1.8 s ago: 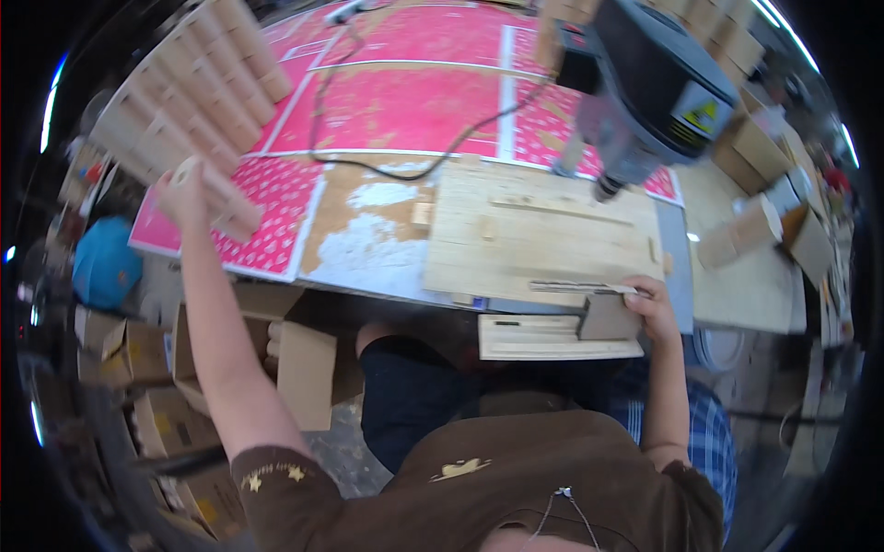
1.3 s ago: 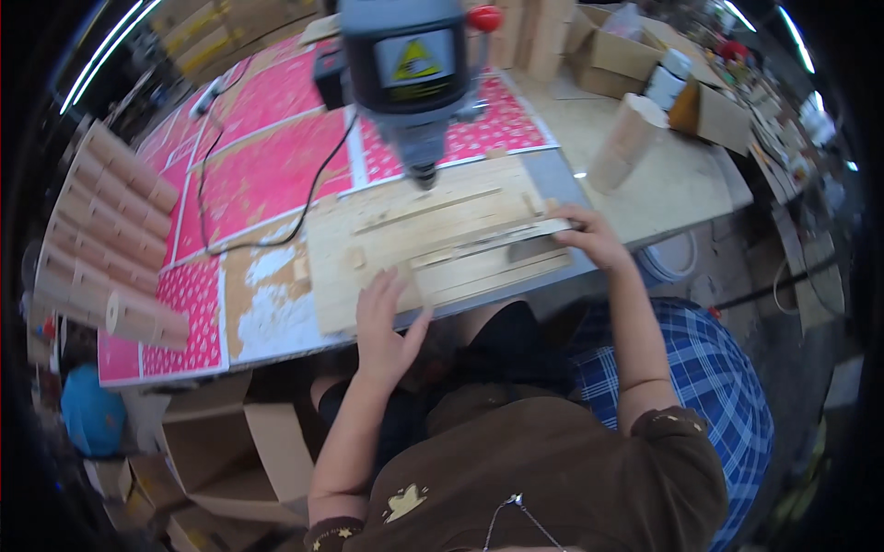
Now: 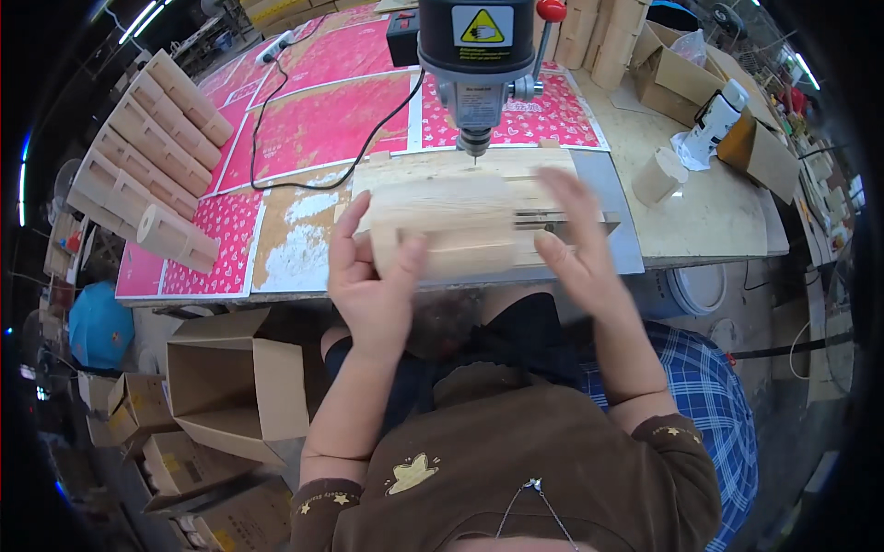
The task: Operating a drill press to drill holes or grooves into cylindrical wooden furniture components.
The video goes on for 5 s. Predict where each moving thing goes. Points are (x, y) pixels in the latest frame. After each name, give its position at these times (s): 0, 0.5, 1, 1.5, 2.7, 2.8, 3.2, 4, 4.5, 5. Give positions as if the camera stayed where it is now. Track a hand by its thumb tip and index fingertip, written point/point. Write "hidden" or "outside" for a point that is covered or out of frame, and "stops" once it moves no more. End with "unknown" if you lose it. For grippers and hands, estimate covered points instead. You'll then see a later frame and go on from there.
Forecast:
slotted wooden cylinder: (442, 229) (436, 247) (458, 249) (498, 209) (465, 197) (469, 196) (470, 195) (496, 196) (495, 195) (488, 196)
wooden drilling jig with metal bracket: (552, 235) (520, 247) (518, 246) (514, 218) (492, 199) (495, 199) (496, 199) (521, 197) stops
drill press feed lever with red knob: (544, 39) (544, 39) (544, 39) (544, 39) (547, 59) (544, 86) (543, 129) (552, 67) (542, 127) (545, 43)
left hand: (418, 236)/(361, 194) (413, 238)/(388, 218) (438, 235)/(410, 215) (474, 258)/(433, 204) (437, 233)/(426, 197) (441, 232)/(429, 196) (440, 231)/(431, 196) (468, 229)/(459, 193) stops
right hand: (527, 244)/(541, 175) (554, 231)/(564, 206) (552, 235)/(562, 209) (544, 212)/(555, 184) (563, 27)/(568, 31) (566, 79)/(575, 85) (537, 168)/(537, 158) (571, 29)/(572, 47) (539, 166)/(538, 156) outside/(546, 6)

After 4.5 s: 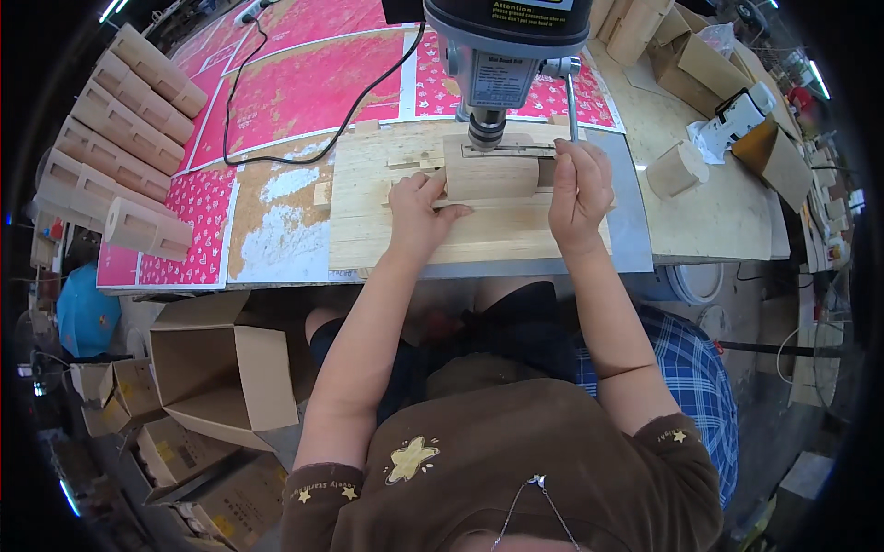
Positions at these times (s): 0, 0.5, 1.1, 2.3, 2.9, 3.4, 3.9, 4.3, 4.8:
slotted wooden cylinder: (492, 167) (489, 169) (376, 213) (491, 198) (457, 167) (458, 167) (459, 166) (475, 165) (488, 165)
wooden drilling jig with metal bracket: (525, 182) (526, 182) (513, 214) (523, 212) (494, 181) (497, 181) (497, 182) (512, 180) (524, 180)
drill press feed lever with red knob: (572, 113) (588, 13) outside outside outside (605, 45) (575, 115) (591, 30) (600, 87)
left hand: (468, 212)/(456, 173) (465, 214)/(454, 175) (356, 239)/(342, 229) (457, 230)/(433, 203) (434, 216)/(417, 175) (434, 217)/(421, 180) (433, 215)/(421, 178) (452, 214)/(439, 175) (462, 212)/(451, 176)
right hand: (559, 156)/(560, 144) outside (563, 203)/(568, 180) (556, 201)/(564, 175) (555, 123)/(566, 101) (616, 3)/(622, 2) (559, 155)/(556, 143) outside (616, 93)/(599, 96)

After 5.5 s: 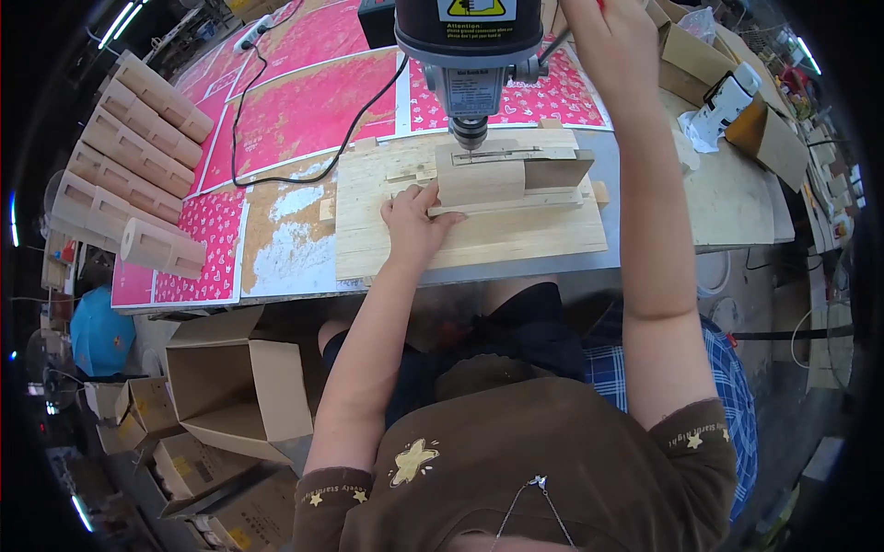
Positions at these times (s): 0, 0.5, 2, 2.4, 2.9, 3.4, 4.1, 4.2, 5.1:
slotted wooden cylinder: (481, 174) (486, 171) (399, 255) (467, 248) (474, 172) (460, 174) (460, 175) (459, 174) (489, 172)
wooden drilling jig with metal bracket: (515, 186) (520, 183) (495, 248) (503, 256) (505, 185) (492, 186) (494, 186) (493, 186) (521, 183)
drill press feed lever with red knob: (561, 36) outside outside outside outside outside (548, 104) (549, 112) (571, 57)
left hand: (458, 218)/(446, 188) (468, 211)/(449, 181) (363, 248)/(363, 275) (428, 233)/(431, 260) (457, 228)/(428, 184) (437, 223)/(422, 186) (436, 223)/(423, 190) (436, 224)/(423, 190) (465, 218)/(449, 180)
right hand: outside (551, 173)/(553, 149) (544, 230)/(545, 206) (539, 238)/(539, 215) (532, 176)/(536, 145) (560, 75)/(581, 45) (571, 131)/(567, 129) (556, 151)/(553, 145) (592, 21)/(592, 40)

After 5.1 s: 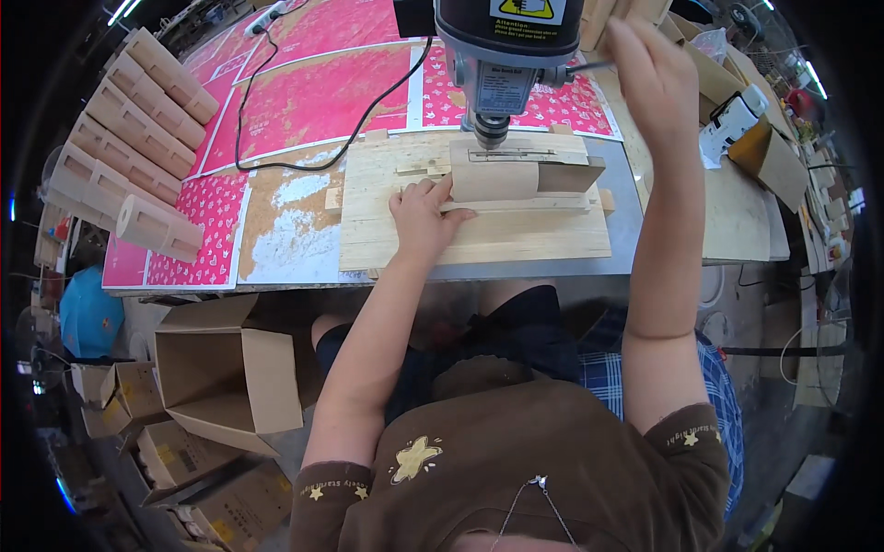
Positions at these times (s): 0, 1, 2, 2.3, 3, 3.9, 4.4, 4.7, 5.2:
slotted wooden cylinder: (495, 172) (509, 169) (210, 246) (100, 227) (107, 203) stops
slotted wooden cylinder: (674, 173) (674, 173) (674, 173) (674, 173) (674, 173) (674, 173) (674, 173) (678, 177) (672, 153)
wooden drilling jig with metal bracket: (528, 185) (536, 184) (487, 272) (478, 280) (514, 257) (569, 235) stops
drill press feed lever with red knob: (598, 65) (613, 6) hidden hidden hidden (597, 8) stops
left hand: (470, 216)/(456, 177) (487, 214)/(469, 180) (186, 237)/(199, 238) (104, 211)/(97, 216) (108, 188)/(99, 190) unknown
right hand: (617, 32)/(615, 50) outside (560, 244)/(557, 229) (566, 257)/(567, 240) (595, 255)/(602, 238) (625, 253)/(632, 233) (609, 235)/(611, 210) (667, 174)/(684, 152) (678, 161)/(715, 139)

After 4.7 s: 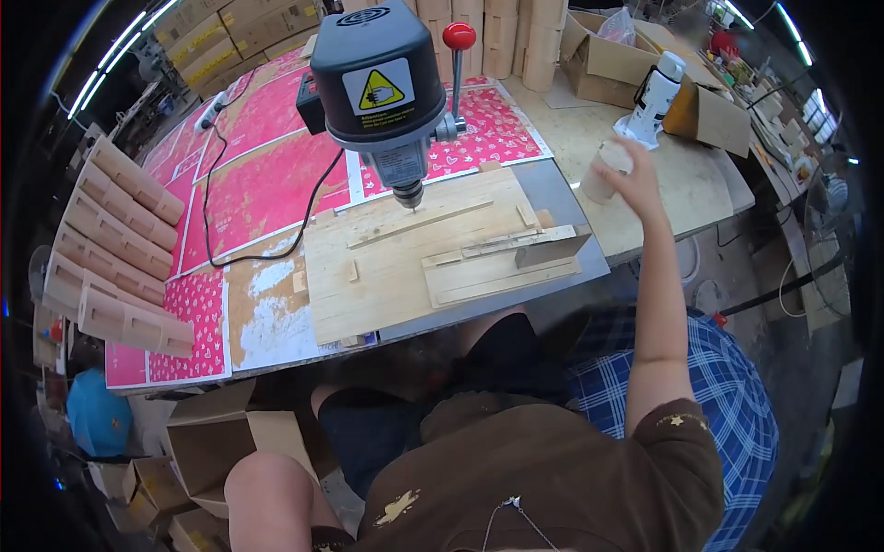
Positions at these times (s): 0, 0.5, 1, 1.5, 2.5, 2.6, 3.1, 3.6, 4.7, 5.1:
slotted wooden cylinder: (606, 171) (590, 152) (438, 278) (363, 310) (434, 275) (435, 258) (406, 237) (408, 232) (402, 231) (428, 225)
wooden drilling jig with metal bracket: (504, 264) (504, 264) (504, 264) (490, 266) (463, 276) (457, 261) (431, 241) (441, 236) (432, 237) (459, 231)
drill press feed lever with red knob: (457, 69) (457, 69) (457, 69) (457, 69) (457, 69) (457, 69) (457, 69) (441, 50) (436, 119) (443, 80)
right hand: (591, 174)/(603, 145) (593, 160)/(626, 123) (455, 333)/(475, 224) (526, 252)/(535, 209) (485, 260)/(487, 232) (484, 244)/(487, 216) (457, 225)/(457, 192) (437, 13)/(441, 23) (460, 77)/(469, 81) (434, 25)/(446, 33)

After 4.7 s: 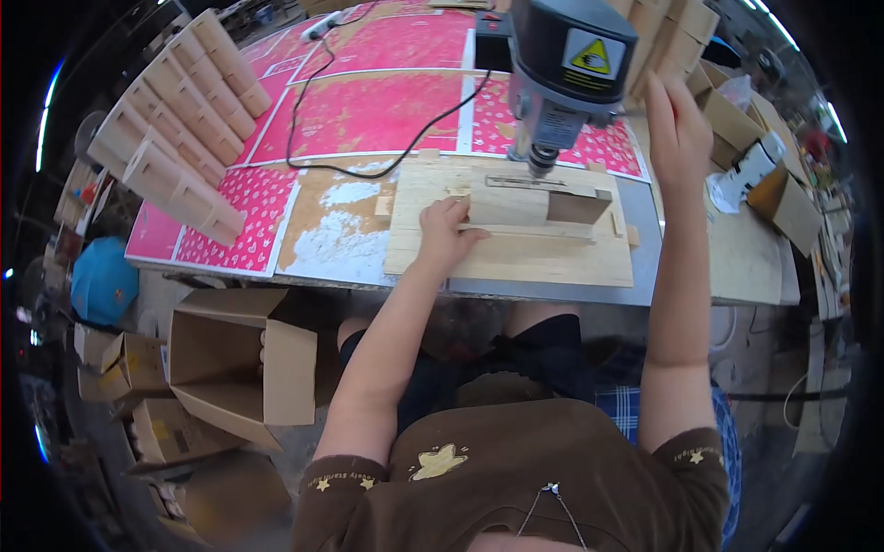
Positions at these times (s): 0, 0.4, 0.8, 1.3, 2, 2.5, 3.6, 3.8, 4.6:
slotted wooden cylinder: (508, 197) (537, 201) (538, 202) (537, 203) (533, 205) (425, 256) (530, 206) (515, 199) (511, 201)
wooden drilling jig with metal bracket: (539, 213) (566, 218) (567, 217) (567, 219) (562, 222) (536, 269) (557, 220) (544, 214) (543, 217)
drill press feed lever with red knob: (638, 110) (636, 82) (637, 141) (638, 145) (647, 70) (647, 70) (647, 70) (647, 70) (644, 108)
left hand: (484, 238)/(477, 202) (512, 240)/(508, 203) (510, 240)/(506, 206) (509, 239)/(504, 208) (508, 230)/(499, 211) (398, 239)/(391, 261) (507, 257)/(490, 208) (495, 242)/(479, 198) (488, 239)/(478, 213)
right hand: (644, 87)/(646, 93) (632, 34)/(632, 44) (636, 156)/(637, 165) (623, 154)/(625, 152) (594, 221)/(601, 201) (587, 260)/(592, 240) (588, 219)/(595, 195) (576, 208)/(581, 182) (654, 79)/(651, 80)

